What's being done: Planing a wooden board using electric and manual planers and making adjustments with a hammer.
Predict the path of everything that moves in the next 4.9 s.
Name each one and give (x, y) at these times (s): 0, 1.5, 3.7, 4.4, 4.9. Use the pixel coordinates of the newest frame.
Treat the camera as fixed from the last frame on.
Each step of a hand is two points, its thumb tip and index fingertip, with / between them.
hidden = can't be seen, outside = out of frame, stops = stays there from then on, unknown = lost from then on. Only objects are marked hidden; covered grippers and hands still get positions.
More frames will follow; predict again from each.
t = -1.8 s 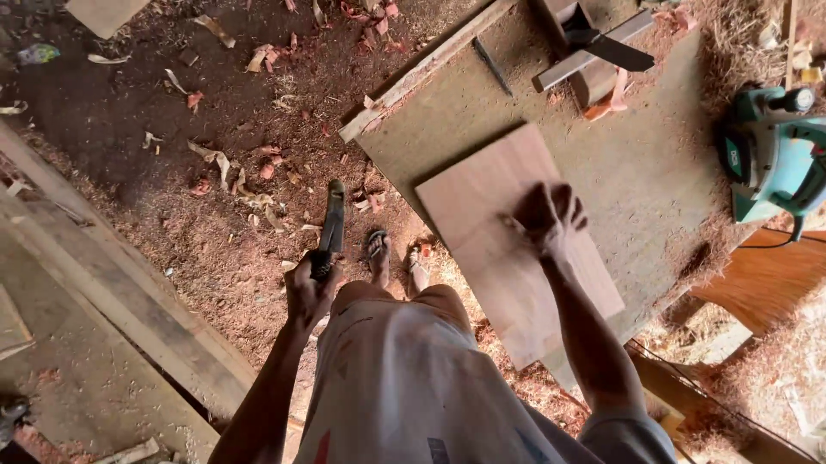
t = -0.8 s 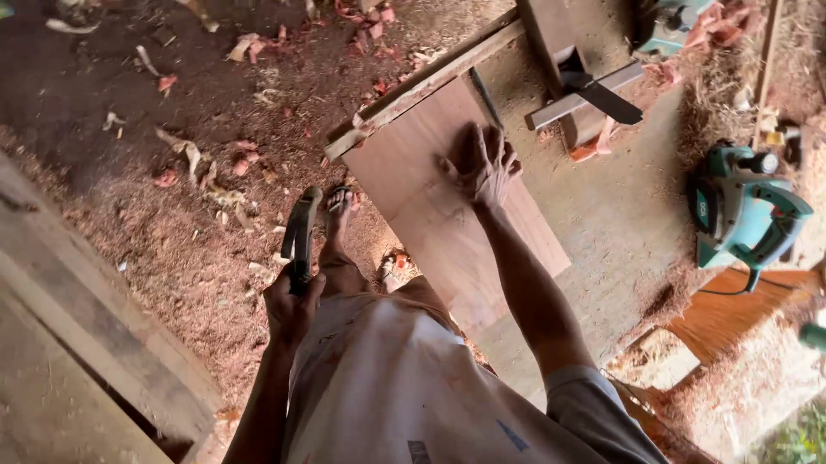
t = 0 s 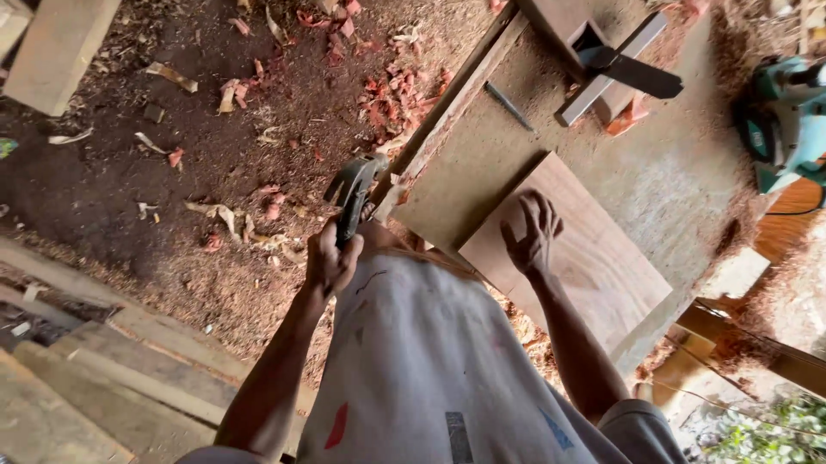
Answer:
rectangular wooden board: (568, 260) (639, 275) stops
claw hammer: (352, 204) (432, 241) (482, 176) (377, 148) (467, 106)
left hand: (357, 236)/(350, 226) (435, 259)/(430, 227) (499, 156)/(484, 168) (382, 133)/(380, 144) (528, 41)/(498, 58)
right hand: (502, 223)/(520, 198) (537, 164)/(547, 152) (577, 88)/(604, 59) (485, 132)/(492, 106) (475, 57)/(485, 28)

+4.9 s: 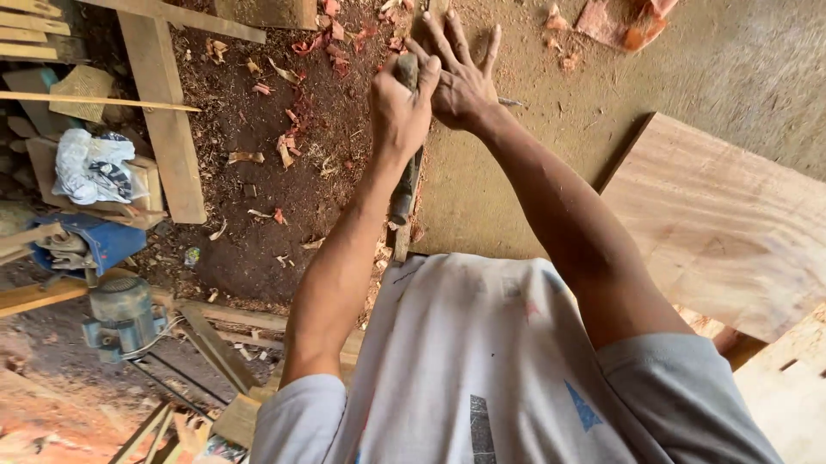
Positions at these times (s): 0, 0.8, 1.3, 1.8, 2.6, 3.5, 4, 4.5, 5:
claw hammer: (408, 161) (404, 192) (386, 209) (409, 228) (454, 251) (480, 231) (468, 277) (488, 309) (533, 366)
left hand: (433, 63)/(419, 88) (411, 71)/(421, 104) (398, 247)/(403, 260) (399, 247)/(404, 257) (469, 256)/(469, 247) (491, 255)/(473, 231) (484, 299)/(468, 282) (504, 327)/(488, 310) (552, 384)/(529, 361)
right hand: (408, 81)/(407, 35) (403, 115)/(401, 26) (430, 85)/(375, 56) (442, 170)/(439, 179) (513, 189)/(515, 177) (529, 172)/(520, 159) (553, 227)/(544, 216) (556, 233)/(554, 230) (551, 234)/(552, 236)

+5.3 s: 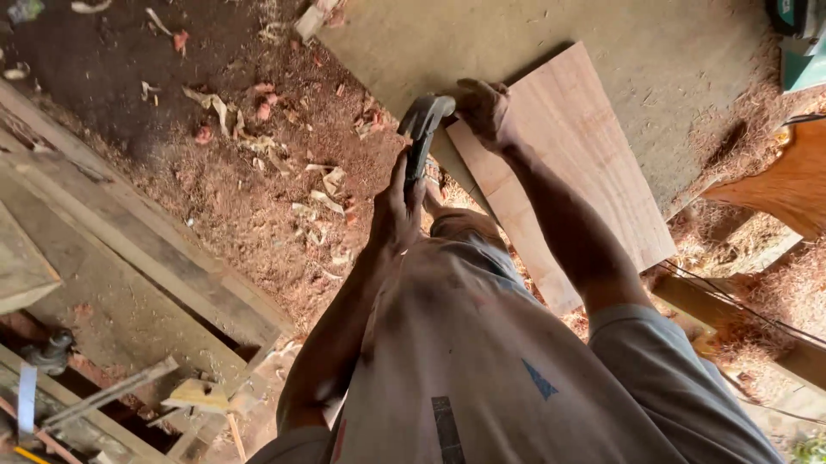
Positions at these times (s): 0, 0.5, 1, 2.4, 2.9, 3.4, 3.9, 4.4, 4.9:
claw hammer: (419, 144) (440, 120) (381, 108) outside outside (256, 9) outside outside (345, 88)
left hand: (422, 183)/(406, 150) (439, 161)/(426, 124) (383, 155)/(370, 110) outside outside (260, 16)/(262, 33) (250, 9)/(251, 29) outside (347, 110)/(368, 108)
right hand: (452, 101)/(456, 84) (454, 104)/(460, 77) (462, 107)/(462, 85) outside outside outside (319, 35)/(306, 48) (468, 64)/(467, 61) (489, 44)/(485, 51)

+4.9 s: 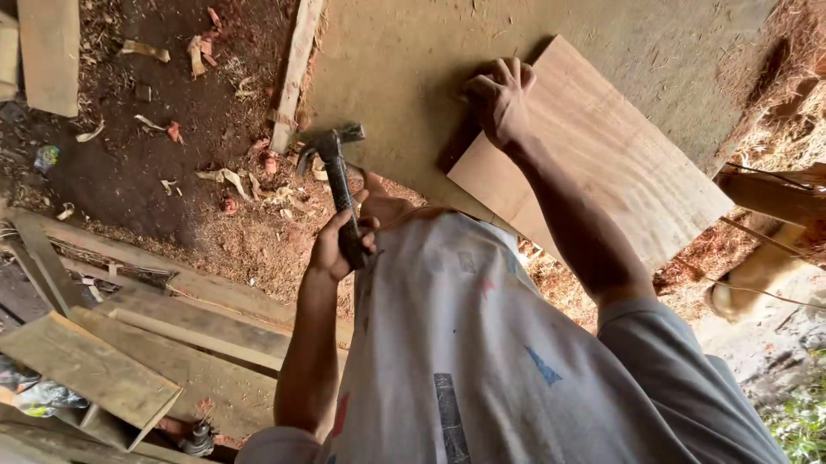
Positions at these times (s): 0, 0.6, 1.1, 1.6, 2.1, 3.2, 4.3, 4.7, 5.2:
claw hammer: (338, 187) (426, 133) (405, 124) (445, 89) (468, 73) (497, 54) (469, 81) (464, 81) (414, 210)
left hand: (348, 210)/(366, 192) (430, 171)/(415, 144) (413, 161)/(394, 138) (445, 132)/(431, 99) (461, 119)/(445, 81) (479, 113)/(465, 72) (461, 113)/(450, 81) (455, 117)/(447, 88) (408, 242)/(398, 226)
right hand: (460, 87)/(459, 90) (476, 112)/(466, 80) (506, 52)/(506, 57) (503, 40)/(492, 40) (502, 64)/(499, 25) (549, 89)/(581, 60) (549, 102)/(566, 70) (553, 99)/(565, 71) (556, 101)/(566, 74)

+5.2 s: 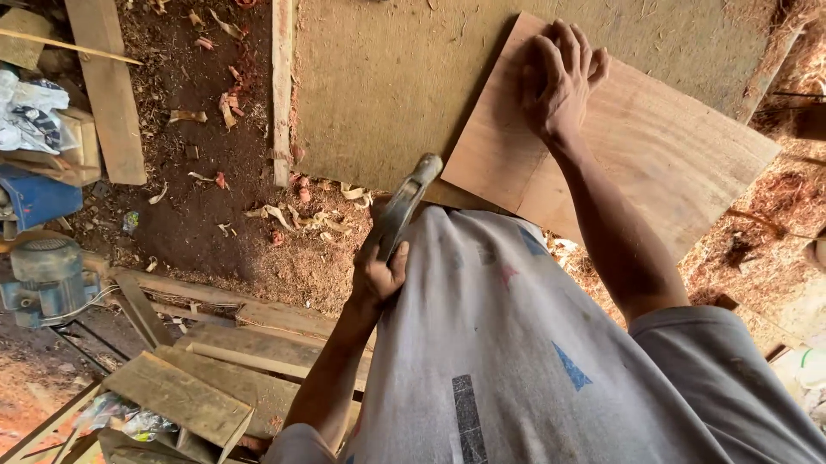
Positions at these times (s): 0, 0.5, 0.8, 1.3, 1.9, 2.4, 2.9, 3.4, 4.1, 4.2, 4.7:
rectangular wooden board: (607, 144) (607, 144) (607, 144) (607, 144) (615, 145) (597, 121) (586, 116) (581, 97) (587, 83) (586, 84) (560, 96)
claw hammer: (401, 213) (408, 200) (401, 233) (407, 178) (401, 187) (366, 86) outside outside stops
left hand: (404, 245)/(393, 231) (407, 226)/(395, 210) (402, 231)/(385, 214) (409, 202)/(397, 202) (403, 219)/(393, 204) (371, 117)/(374, 117) outside (520, 188)/(526, 154) (592, 319)/(578, 312) (612, 321)/(599, 313) (620, 179)/(567, 189)
right hand: (529, 72)/(532, 40) (545, 79)/(551, 44) (541, 77)/(555, 38) (541, 75)/(554, 34) (674, 192)/(757, 195) (661, 132)/(750, 117) (666, 106)/(750, 85) (668, 105)/(745, 82) (674, 121)/(756, 70) (681, 143)/(749, 86) outside

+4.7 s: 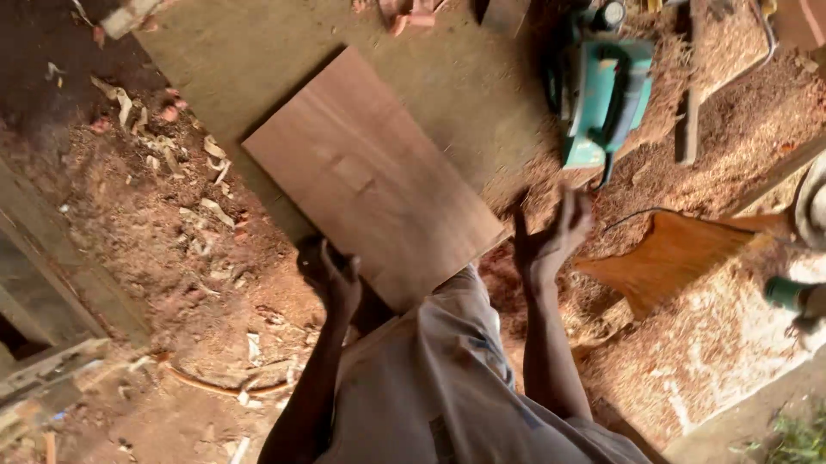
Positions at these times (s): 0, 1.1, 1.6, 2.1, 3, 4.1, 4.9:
long wooden hand plane: hidden outside (383, 121) (419, 153) (315, 18) (476, 232) (306, 2)
teal electric planer: (599, 93) (637, 51) stops
left hand: (356, 254)/(321, 236) outside (383, 182)/(386, 192) (431, 212)/(430, 177) (331, 64)/(313, 36) (496, 293)/(494, 266) (318, 60)/(310, 30)
right hand: (518, 206)/(564, 179) (656, 71)/(674, 55) (481, 167)/(459, 117) (480, 176)/(436, 165) (361, 24)/(375, 38) (541, 275)/(520, 259) (356, 11)/outside

